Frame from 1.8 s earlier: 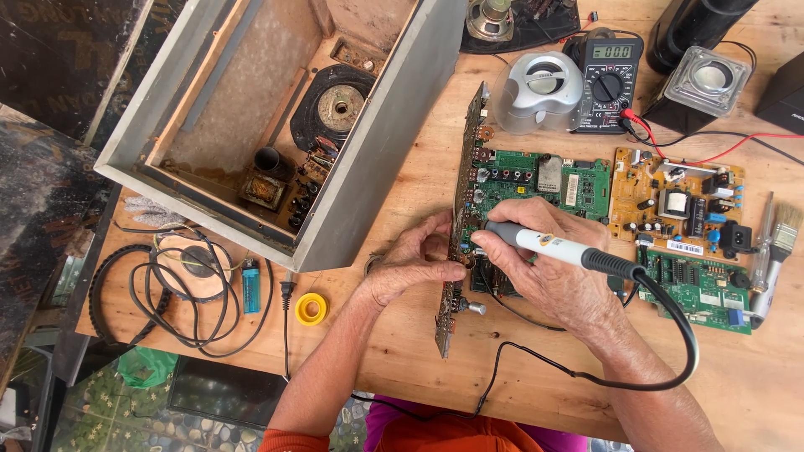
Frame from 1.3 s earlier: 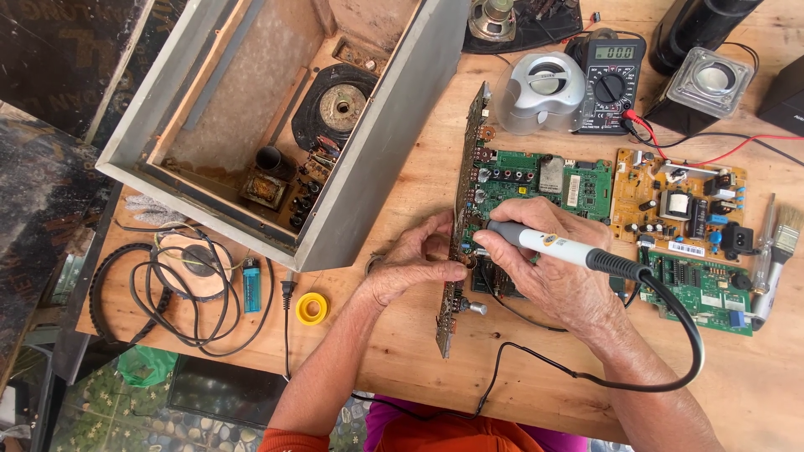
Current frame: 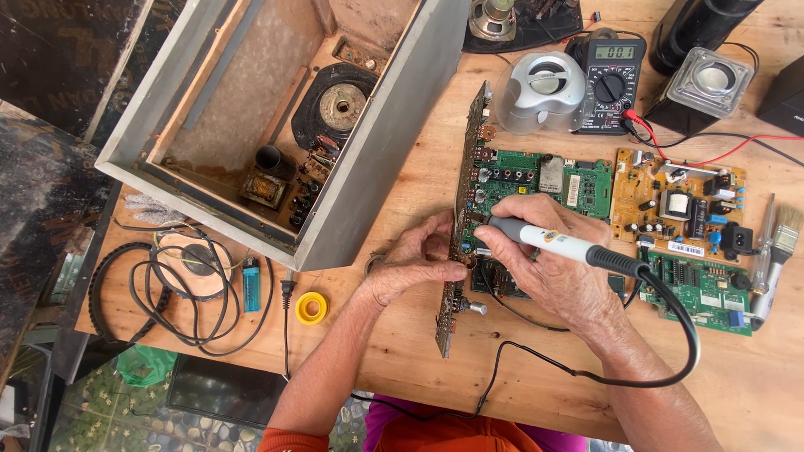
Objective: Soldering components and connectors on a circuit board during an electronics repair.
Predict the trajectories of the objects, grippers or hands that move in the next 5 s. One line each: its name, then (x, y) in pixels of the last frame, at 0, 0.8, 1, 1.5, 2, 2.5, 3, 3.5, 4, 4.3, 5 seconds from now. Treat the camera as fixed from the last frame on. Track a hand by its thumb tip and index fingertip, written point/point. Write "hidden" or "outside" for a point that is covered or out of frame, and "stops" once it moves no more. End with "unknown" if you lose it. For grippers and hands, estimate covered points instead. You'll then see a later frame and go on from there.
long narrow dark green circuit board: (462, 218) (463, 218) (462, 218) (463, 215) (464, 212) (464, 208) (465, 204) stops
white and grey corded soldering iron: (554, 241) (559, 240) (565, 243) (552, 244) (557, 244) (567, 252) (562, 257) (562, 261) (557, 263) (552, 263) (556, 269)
right hand: (484, 222)/(498, 208) (487, 218)/(500, 205) (488, 221)/(503, 206) (482, 226)/(496, 208) (485, 225)/(498, 209) (489, 238)/(501, 221) (483, 243)/(494, 225) (482, 244)/(494, 229) (480, 247)/(491, 231) (480, 245)/(490, 232) (478, 251)/(490, 237)

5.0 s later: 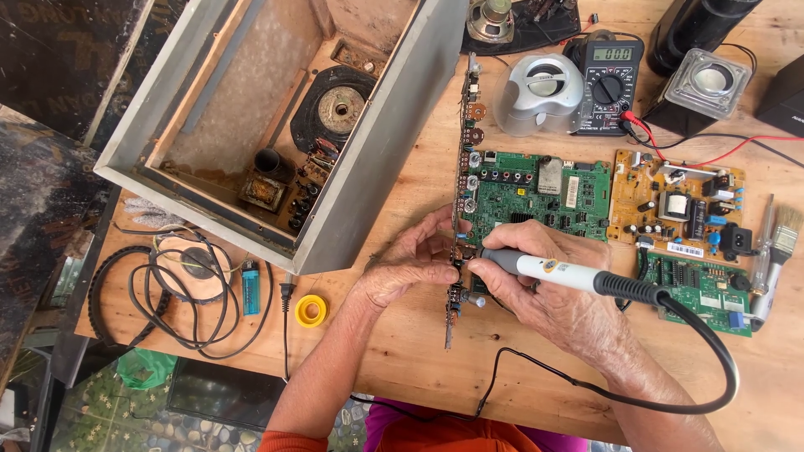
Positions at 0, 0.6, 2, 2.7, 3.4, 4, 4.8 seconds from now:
white and grey corded soldering iron: (554, 271) (551, 270) (545, 270) (541, 271) (541, 270) (556, 258) (535, 258)

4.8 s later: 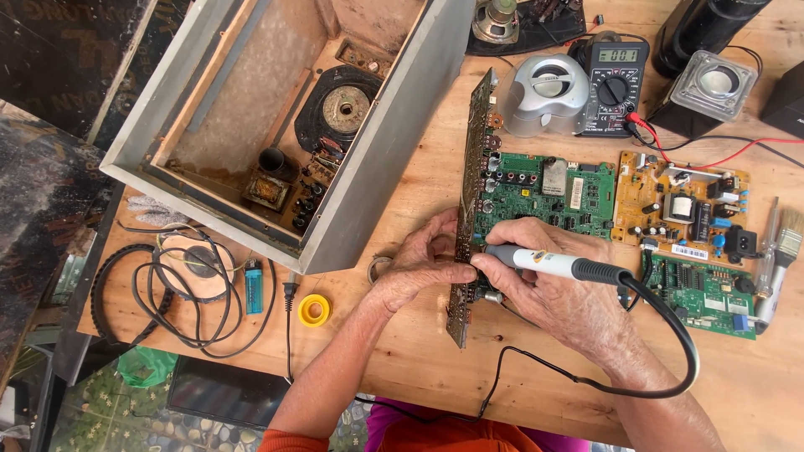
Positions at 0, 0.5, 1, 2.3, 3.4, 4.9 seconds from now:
white and grey corded soldering iron: (543, 261) (545, 262) (549, 263) (531, 256) (532, 253) (517, 248)

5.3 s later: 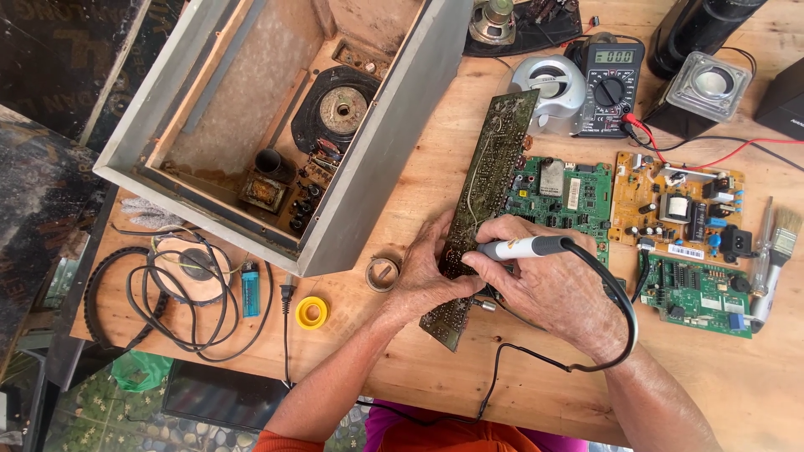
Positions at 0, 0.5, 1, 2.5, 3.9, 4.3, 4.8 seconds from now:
long narrow dark green circuit board: (480, 216) (480, 216) (480, 215) (452, 199) stops
white and grey corded soldering iron: (513, 249) (511, 245) (508, 249) (570, 282) (551, 281) stops
left hand: (480, 276)/(468, 208) (480, 278)/(470, 209) (479, 277)/(468, 209) (448, 242)/(447, 202) (450, 246)/(452, 208) stops
right hand: (469, 257)/(486, 245) (467, 255)/(483, 242) (466, 257)/(483, 247) (482, 293)/(496, 272) (474, 293)/(486, 270) (476, 295)/(490, 272) (474, 296)/(492, 275)

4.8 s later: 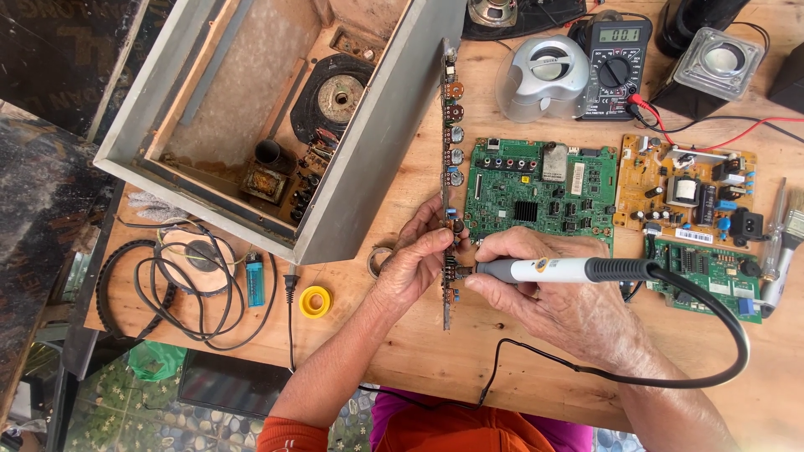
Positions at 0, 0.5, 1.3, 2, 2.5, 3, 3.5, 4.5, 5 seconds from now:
long narrow dark green circuit board: (450, 187) (449, 187) (450, 188) (450, 188) (454, 194) (450, 198) (448, 198) (445, 207) (447, 205)
white and grey corded soldering iron: (546, 270) (545, 271) (550, 273) (545, 278) (632, 277) (619, 267) (610, 265) (665, 224) (646, 241)
left hand: (448, 234)/(451, 196) (449, 233)/(452, 195) (449, 232)/(451, 197) (450, 233)/(453, 198) (445, 228)/(473, 205) (428, 218)/(473, 206) (425, 214)/(472, 205) (415, 215)/(450, 220) (454, 267)/(422, 211)
right hand: (471, 282)/(488, 261) (471, 284)/(488, 258) (470, 292)/(487, 269) (466, 300)/(483, 280) (508, 279)/(520, 254) (511, 265)/(525, 242) (508, 265)/(522, 242) (586, 202)/(579, 189) (592, 214)/(579, 203)

